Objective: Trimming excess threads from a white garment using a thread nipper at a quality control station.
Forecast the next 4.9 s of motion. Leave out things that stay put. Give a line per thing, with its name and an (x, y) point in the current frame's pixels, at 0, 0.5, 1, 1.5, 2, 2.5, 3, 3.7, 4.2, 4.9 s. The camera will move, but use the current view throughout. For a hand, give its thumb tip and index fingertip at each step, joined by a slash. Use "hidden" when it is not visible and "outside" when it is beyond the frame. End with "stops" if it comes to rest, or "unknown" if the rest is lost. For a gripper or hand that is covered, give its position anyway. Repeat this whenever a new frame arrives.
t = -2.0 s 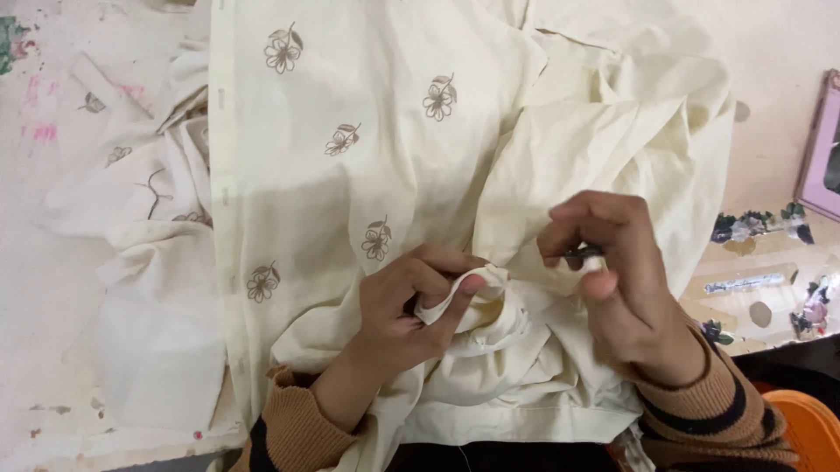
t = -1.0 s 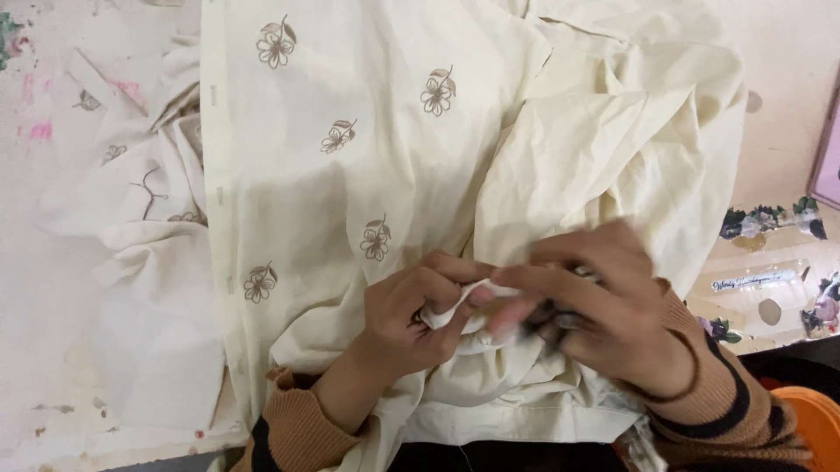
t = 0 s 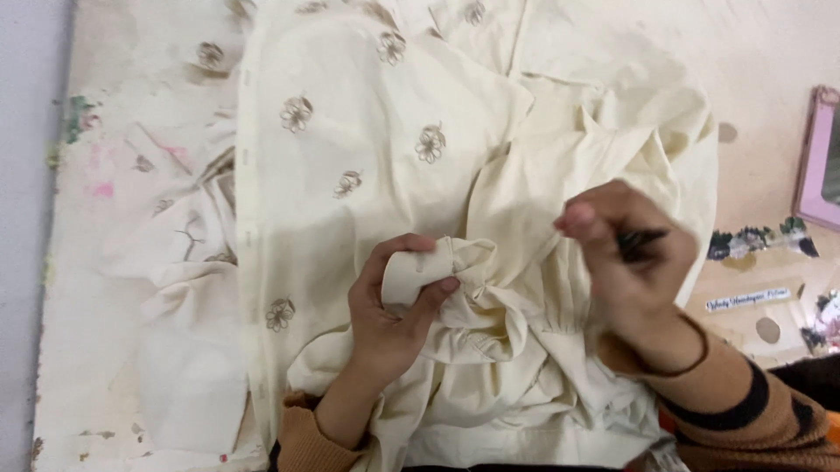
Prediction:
cream embroidered blouse: (470, 236) (466, 225) (462, 224) (455, 226) (451, 231) (472, 230) (466, 229) (462, 219) (440, 232) (449, 213)
teal-handled thread nipper: (638, 243) (609, 286) (596, 263) (564, 277) (566, 346) (646, 224) (600, 265) (583, 319) (512, 350) (515, 308)
left hand: (451, 280)/(428, 253) (421, 280)/(415, 235) (373, 254)/(359, 225) (319, 231)/(307, 206) (386, 256)/(340, 199) (477, 299)/(502, 271) (472, 285)/(478, 305) (432, 271)/(475, 281) (453, 279)/(456, 286) (452, 265)/(448, 254)
right hand: (580, 215)/(566, 230) (572, 273)/(552, 264) (523, 303)/(517, 256) (507, 249)/(505, 246) (525, 332)/(496, 319) (583, 218)/(566, 218) (563, 254)/(530, 241) (542, 301)/(526, 289) (460, 322)/(456, 304) (474, 288)/(475, 269)

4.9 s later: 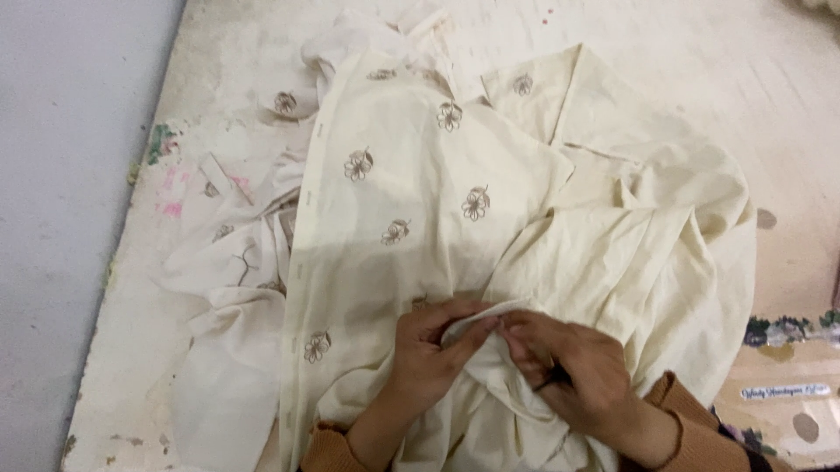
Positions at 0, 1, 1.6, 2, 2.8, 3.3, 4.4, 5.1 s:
cream embroidered blouse: (496, 275) (504, 286) (511, 287) (502, 282) stops
teal-handled thread nipper: (555, 375) (517, 339) (549, 334) (618, 313) (619, 334) (547, 376) (566, 320) (558, 372)
left hand: (494, 324)/(491, 313) (463, 300)/(468, 298) (482, 338)/(485, 320) (521, 365)/(477, 370) (461, 343)/(471, 348) (461, 321)/(469, 337) (492, 348)/(485, 366) (466, 333)/(485, 342)
right hand: (515, 349)/(519, 332) (488, 302)/(493, 309) (506, 315)/(499, 292) (574, 299)/(556, 283) (571, 297)/(573, 296) (499, 342)/(502, 328) (519, 324)/(503, 320) (513, 341)/(522, 332)

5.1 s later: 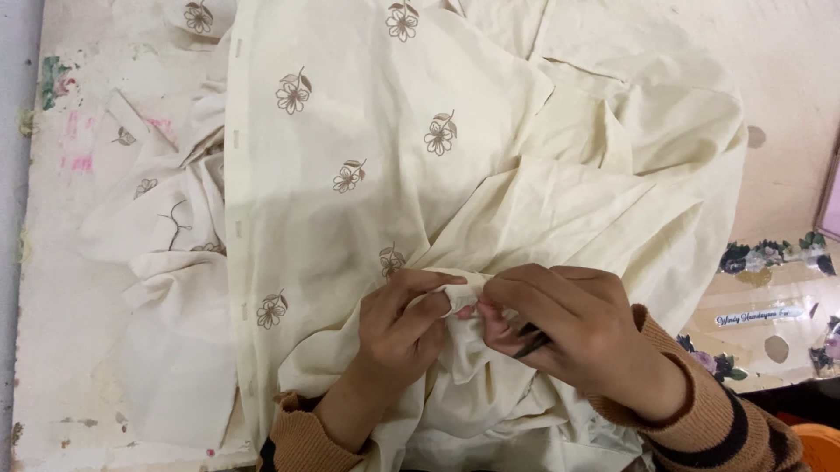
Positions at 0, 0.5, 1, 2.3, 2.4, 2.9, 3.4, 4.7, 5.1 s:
teal-handled thread nipper: (534, 338) (530, 307) (526, 278) (565, 256) (566, 268) (561, 297) (574, 342) (630, 358) (586, 309)
left hand: (429, 294)/(451, 304) (450, 297)/(441, 307) (445, 294)/(440, 306) (452, 341)/(439, 349) (476, 340)/(471, 340) (460, 307)/(460, 294) (467, 320)/(480, 304) (478, 334)/(416, 356) (478, 331)/(417, 352)
right hand: (483, 303)/(493, 295) (547, 252)/(530, 258) (515, 267)/(506, 278) (523, 276)/(492, 240) (492, 291)/(482, 249) (526, 295)/(502, 270) (486, 336)/(496, 299) (595, 432)/(565, 391) (536, 305)/(527, 303)

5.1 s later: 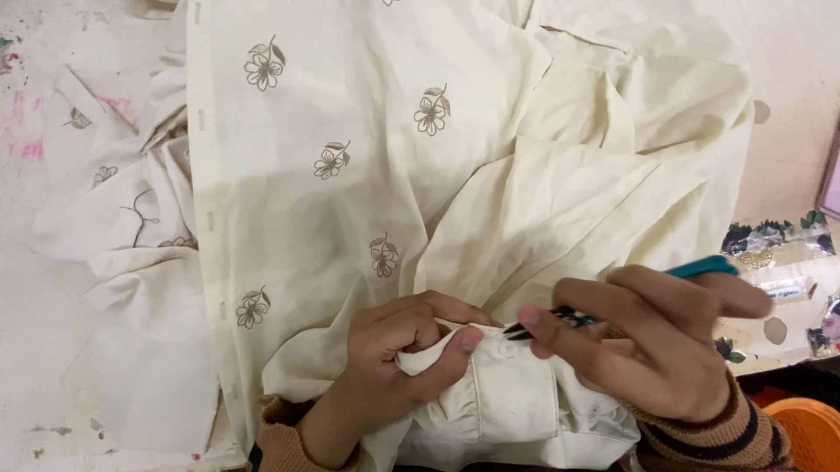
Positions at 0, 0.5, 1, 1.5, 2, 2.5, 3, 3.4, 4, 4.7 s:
teal-handled thread nipper: (597, 312) (562, 362) (584, 303) (565, 342) (608, 352) (588, 308) (630, 398) (590, 293) (735, 346) (608, 298)
left hand: (477, 336)/(410, 363) (488, 328)/(420, 358) (473, 323)/(408, 359) (462, 314)/(404, 353) (455, 313)/(397, 353) (477, 329)/(415, 361) (480, 327)/(414, 359) (473, 320)/(413, 350) (454, 326)/(430, 343) (473, 317)/(493, 298)
right hand: (540, 307)/(531, 305) (506, 325)/(512, 312) (533, 299)/(534, 302) (491, 329)/(502, 299) (667, 442)/(565, 322) (528, 323)/(532, 313) (577, 390)/(540, 363) (541, 326)/(538, 296) (664, 281)/(645, 297) (540, 284)/(578, 325)

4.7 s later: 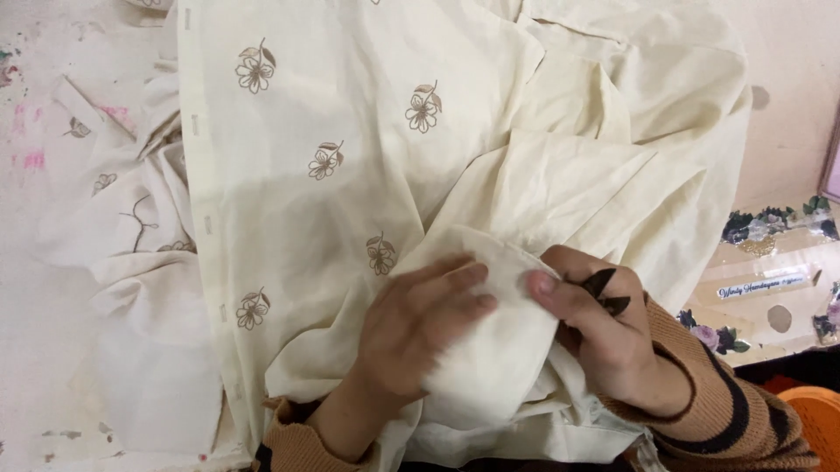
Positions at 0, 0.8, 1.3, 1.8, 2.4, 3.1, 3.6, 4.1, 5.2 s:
cream embroidered blouse: (459, 220) (465, 219) (463, 221) (459, 229) (474, 227) (477, 236) (485, 264) (556, 385) (411, 257)
teal-handled thread nipper: (601, 291) (610, 315) (631, 299) (619, 314) outside hidden hidden hidden (530, 338)
left hand: (468, 314)/(486, 294) (417, 274)/(426, 247) (389, 264)/(393, 240) (362, 256)/(357, 229) (482, 231)/(476, 224) (361, 344)/(377, 311) (516, 396)/(493, 403) (488, 406)/(501, 391) (406, 342)/(394, 348)
right hand: (533, 279)/(572, 319) (535, 287)/(540, 269) (583, 268)/(567, 293) (571, 299)/(601, 253) outside (659, 112)/(645, 103) (652, 102)/(663, 153) unknown

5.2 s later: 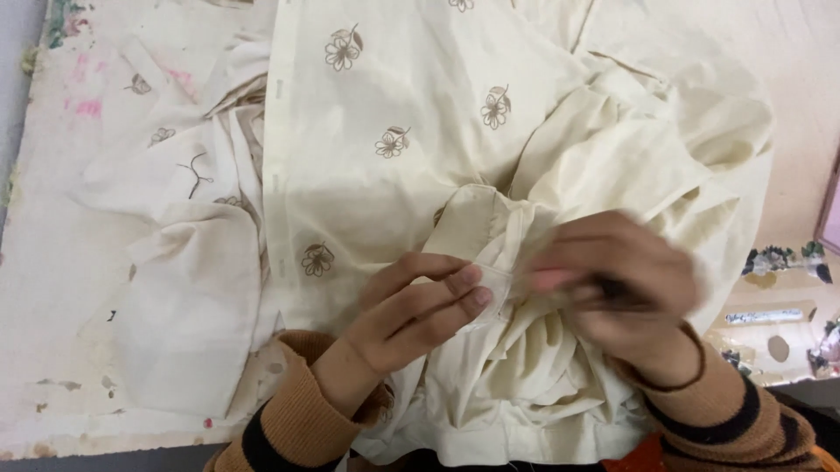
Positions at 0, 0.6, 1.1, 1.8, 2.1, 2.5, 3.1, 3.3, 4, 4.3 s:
cream embroidered blouse: (505, 210) (527, 205) (527, 203) (536, 199) (547, 203) (539, 203) (538, 202) (531, 203) (522, 213) (520, 209)
teal-handled thread nipper: (612, 287) (596, 275) (620, 274) (627, 298) (641, 280) (648, 315) (606, 349) (616, 431) (627, 284) (639, 287)
left hand: (484, 291)/(483, 287) (496, 296)/(501, 297) (475, 295)/(489, 306) (501, 276)/(496, 257) (527, 291)/(524, 276) (527, 291)/(516, 285) (522, 290)/(543, 281) (515, 281)/(522, 276) (521, 297)/(526, 292) (530, 297)/(537, 288)
right hand: (557, 266)/(542, 267) (609, 296)/(556, 246) (580, 294)/(578, 267) (650, 317)/(626, 284) (585, 292)/(592, 260) (602, 331)/(631, 275) (565, 283)/(577, 284) (545, 359)/(565, 357) (612, 302)/(607, 277) (586, 273)/(584, 254)

